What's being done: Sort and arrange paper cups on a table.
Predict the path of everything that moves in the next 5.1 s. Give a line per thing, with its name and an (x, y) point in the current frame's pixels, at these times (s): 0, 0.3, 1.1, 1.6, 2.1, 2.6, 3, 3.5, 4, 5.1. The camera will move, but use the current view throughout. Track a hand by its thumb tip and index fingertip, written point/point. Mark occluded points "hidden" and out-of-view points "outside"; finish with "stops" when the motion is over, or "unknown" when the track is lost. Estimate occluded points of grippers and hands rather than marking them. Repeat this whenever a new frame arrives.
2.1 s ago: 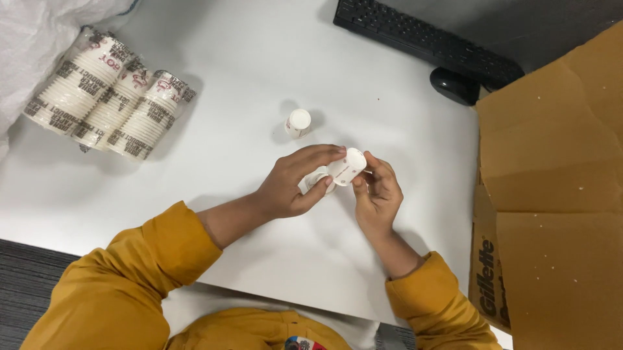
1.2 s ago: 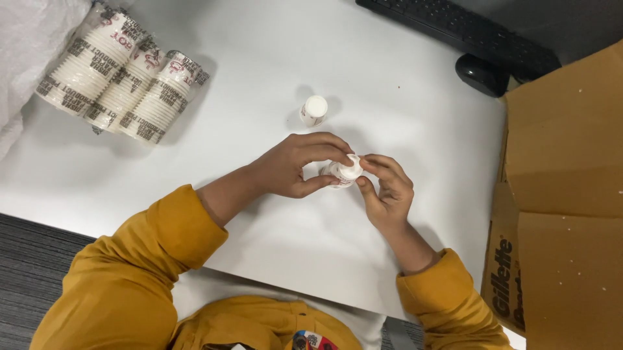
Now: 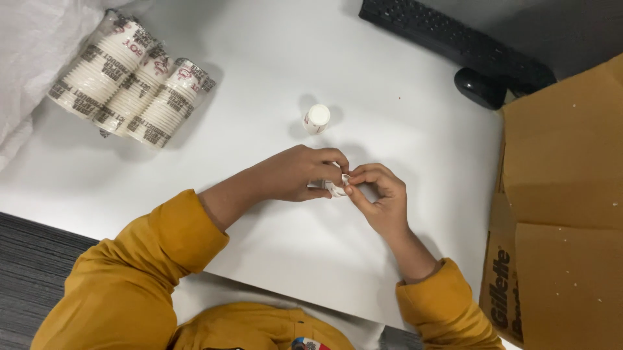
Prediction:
white paper cup with red print: (316, 118) (316, 118) (348, 166) (356, 166) (352, 168) (355, 174) (367, 169) (357, 174) (357, 174) (350, 180)
left hand: (328, 199)/(339, 187) (320, 143)/(326, 109) (344, 179)/(351, 148) (342, 170)/(356, 155) (348, 183)/(355, 141) (348, 182)/(361, 154) (336, 199)/(351, 135) (338, 201)/(363, 152) (346, 186)/(358, 165) (340, 192)/(350, 175)
right hand: (347, 187)/(353, 182) (365, 180)/(367, 166) (358, 192)/(366, 169) (367, 178)/(377, 159) (362, 189)/(383, 169) (351, 195)/(368, 164) (368, 181)/(383, 166) (356, 188)/(369, 171) (365, 181)/(368, 166) (357, 183)/(359, 175)

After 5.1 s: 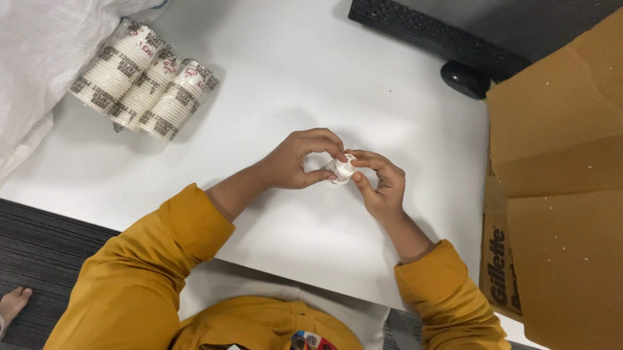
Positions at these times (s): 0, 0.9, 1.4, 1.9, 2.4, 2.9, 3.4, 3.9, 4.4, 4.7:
white paper cup with red print: (344, 168) (338, 166) (340, 168) (343, 167) (339, 183) stops
left hand: (335, 181)/(344, 163) (334, 182)/(351, 158) (335, 183)/(352, 160) (336, 185)/(358, 157) (327, 182)/(343, 120) (315, 195)/(320, 151) (253, 217)/(238, 172) (267, 224)/(272, 136) (349, 227)/(368, 160) (291, 190)/(299, 152)
right hand: (351, 172)/(353, 164) (329, 183)/(344, 131) (330, 185)/(347, 137) (334, 191)/(351, 137) (347, 182)/(366, 146) (338, 209)/(353, 173) (352, 244)/(376, 209) (453, 283)/(424, 227) outside outside

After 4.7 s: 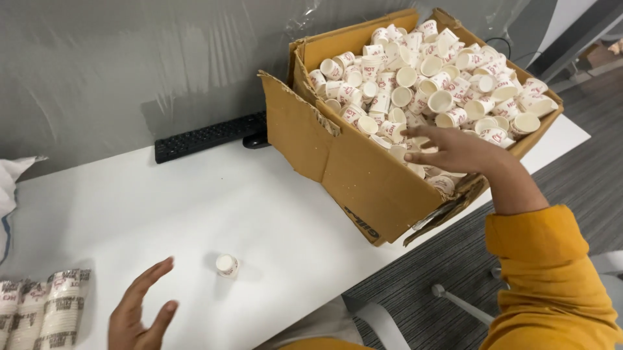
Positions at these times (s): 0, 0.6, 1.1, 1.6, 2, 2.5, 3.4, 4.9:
handful of white paper cups: hidden hidden hidden hidden (382, 135) (384, 130) (373, 83) (178, 192)
left hand: (178, 299)/(168, 268) (151, 296)/(155, 271) (170, 269)/(174, 240) (399, 79)/(374, 81) (383, 127)/(378, 109) (377, 134)/(369, 97) (378, 92)/(374, 41) (151, 204)/(126, 183)
right hand: (408, 158)/(406, 135) (421, 113)/(412, 119) (372, 144)/(404, 112) (387, 127)/(403, 128) (395, 125)/(406, 121) (384, 138)/(402, 123) (367, 121)/(378, 69) (200, 187)/(201, 164)

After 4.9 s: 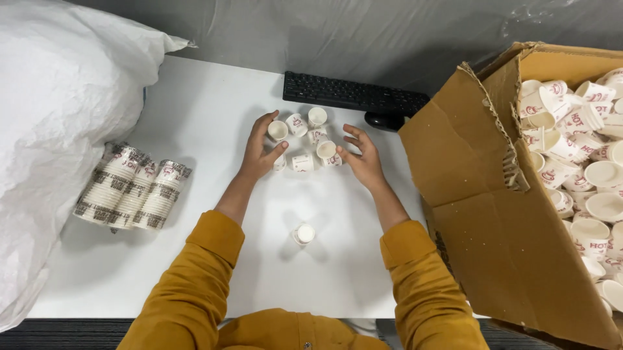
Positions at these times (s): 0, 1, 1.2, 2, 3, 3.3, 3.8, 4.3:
left hand: (287, 143)/(277, 113) (270, 178)/(269, 177) (290, 195)/(293, 190) (313, 202)/(317, 185) (315, 253)/(313, 206) (313, 196)/(318, 183) (292, 209)/(298, 189) (306, 254)/(296, 210)
right hand: (334, 150)/(343, 127) (333, 192)/(346, 179) (335, 193)/(350, 175) (335, 203)/(344, 178) (318, 213)/(335, 182) (317, 210)/(334, 179) (318, 216)/(330, 187) (318, 254)/(328, 227)

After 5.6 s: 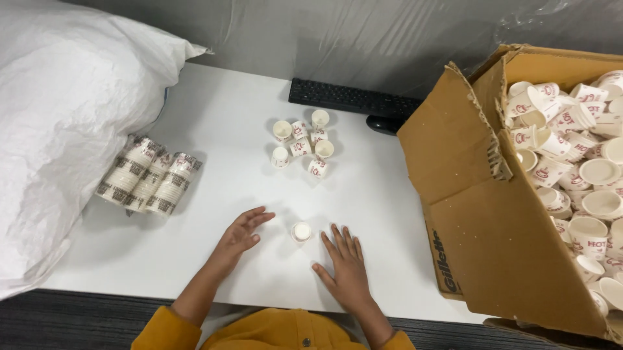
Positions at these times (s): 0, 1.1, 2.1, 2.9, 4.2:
handful of white paper cups: hidden hidden (524, 193) (530, 190) (590, 151)
left hand: (261, 237)/(264, 210) (616, 125)/(567, 134) (540, 175)/(532, 170) (498, 186)/(485, 168) (574, 138)/(586, 122)
right hand: (314, 265)/(324, 233) outside/(601, 158) (585, 174)/(555, 175) (526, 225)/(548, 175) (566, 189)/(610, 139)

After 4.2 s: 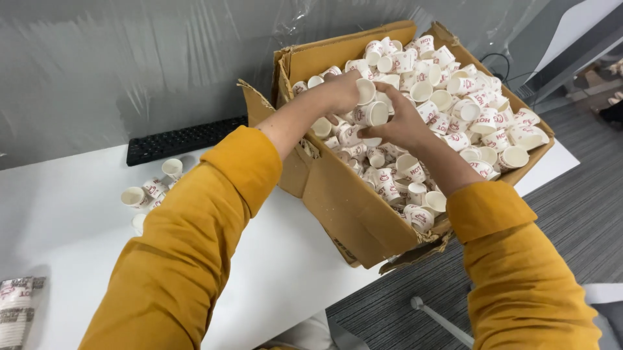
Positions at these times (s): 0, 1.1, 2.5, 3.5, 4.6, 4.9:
handful of white paper cups: (367, 103) (133, 210) (185, 194) (197, 190) stops
left hand: (354, 98)/(359, 83) (92, 210)/(98, 196) (46, 232)/(66, 209) outside/(71, 344) outside (137, 347)/(114, 325)
right hand: (361, 138)/(371, 90) (152, 232)/(115, 195) (191, 215)/(196, 170) (239, 229)/(246, 195) (241, 301)/(253, 263) (236, 300)/(242, 265)

